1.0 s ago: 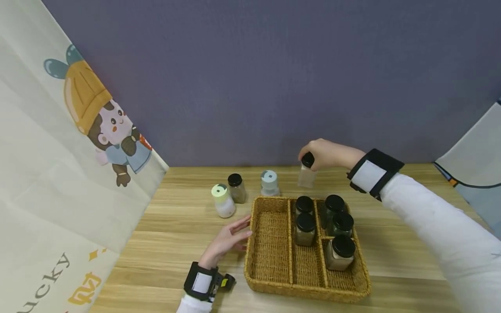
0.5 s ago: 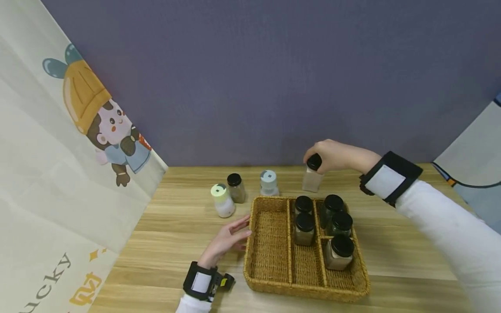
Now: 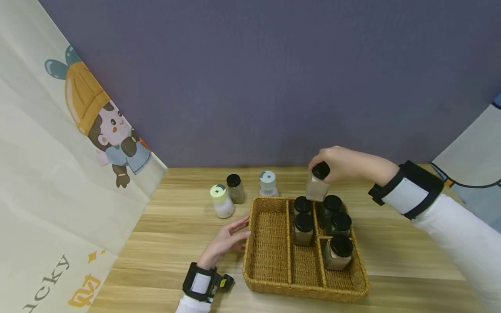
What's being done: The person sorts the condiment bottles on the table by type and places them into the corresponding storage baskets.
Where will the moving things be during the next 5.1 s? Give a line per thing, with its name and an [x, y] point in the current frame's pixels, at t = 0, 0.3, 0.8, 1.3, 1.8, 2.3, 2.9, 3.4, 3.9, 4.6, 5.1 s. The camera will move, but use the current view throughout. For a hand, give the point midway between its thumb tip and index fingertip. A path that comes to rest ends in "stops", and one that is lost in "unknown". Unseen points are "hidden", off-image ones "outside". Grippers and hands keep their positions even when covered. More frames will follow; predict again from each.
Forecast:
square glass jar of pale powder with black lid: [318, 183] [322, 191] [327, 211] [332, 222] [336, 234] [337, 249] [340, 265] [340, 277] [339, 285] [337, 286] [337, 289]
right hand: [320, 177] [323, 188] [330, 208] [336, 219] [342, 231] [345, 246] [348, 267] [347, 279] [345, 288] [340, 294] [339, 299]

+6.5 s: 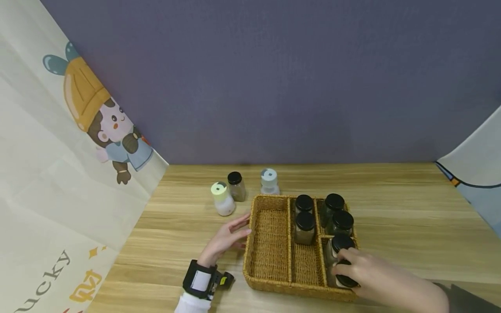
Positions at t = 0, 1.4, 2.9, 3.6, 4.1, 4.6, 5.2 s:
right hand: [346, 288] [344, 285] [366, 228] [367, 224] [362, 225] stops

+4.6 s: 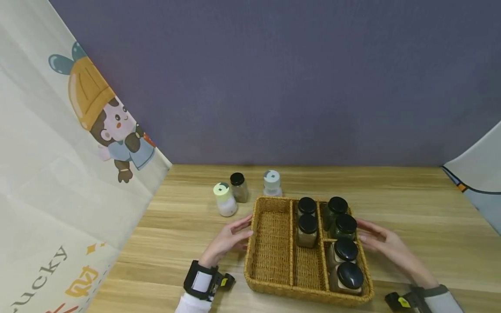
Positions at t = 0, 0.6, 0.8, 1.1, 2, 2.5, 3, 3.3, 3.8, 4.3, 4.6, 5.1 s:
left hand: [253, 226] [253, 226] [253, 226] [253, 226] [247, 219] [236, 199] [232, 194] [231, 193] [232, 193] [231, 192] [231, 193] [229, 187]

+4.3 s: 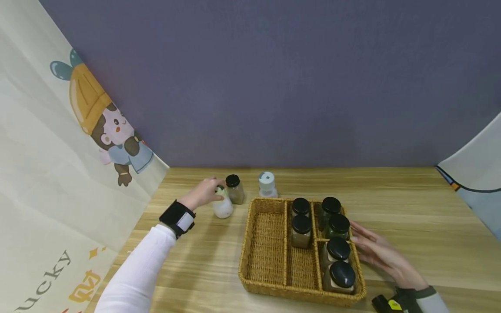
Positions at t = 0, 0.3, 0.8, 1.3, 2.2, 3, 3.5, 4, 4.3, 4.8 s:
white shaker bottle with light green cap: [222, 203] [222, 202] [221, 198] [227, 197] [259, 206] [268, 212] [269, 215] [270, 215] [270, 216] [269, 221]
left hand: [227, 194] [226, 195] [224, 189] [230, 189] [266, 200] [277, 206] [279, 209] [279, 210] [279, 212] [278, 217]

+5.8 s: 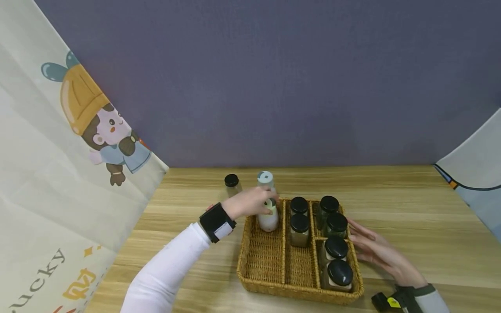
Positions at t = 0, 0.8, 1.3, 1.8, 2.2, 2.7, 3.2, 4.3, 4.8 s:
white shaker bottle with light green cap: [268, 216] [253, 231] stops
slim glass jar of brown spice with black lid: [233, 185] [233, 185] [233, 185] [233, 185] [224, 202] stops
left hand: [277, 211] [246, 211] [235, 200] [232, 193] [232, 192] [232, 193] [231, 193] [230, 192] [232, 195]
right hand: [353, 229] [342, 268] unknown

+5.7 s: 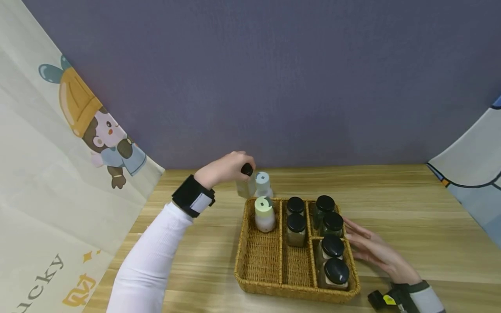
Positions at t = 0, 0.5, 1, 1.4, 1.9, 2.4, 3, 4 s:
slim glass jar of brown spice with black lid: [246, 182] [256, 184] [262, 197] [284, 188] [300, 190] [305, 209] [300, 236] [300, 242]
left hand: [253, 175] [265, 177] [273, 190] [294, 183] [310, 186] [315, 207] [312, 236] [307, 245]
right hand: [350, 228] [350, 227] [349, 234] [351, 214] [351, 204] [351, 209] [350, 220] [349, 219]

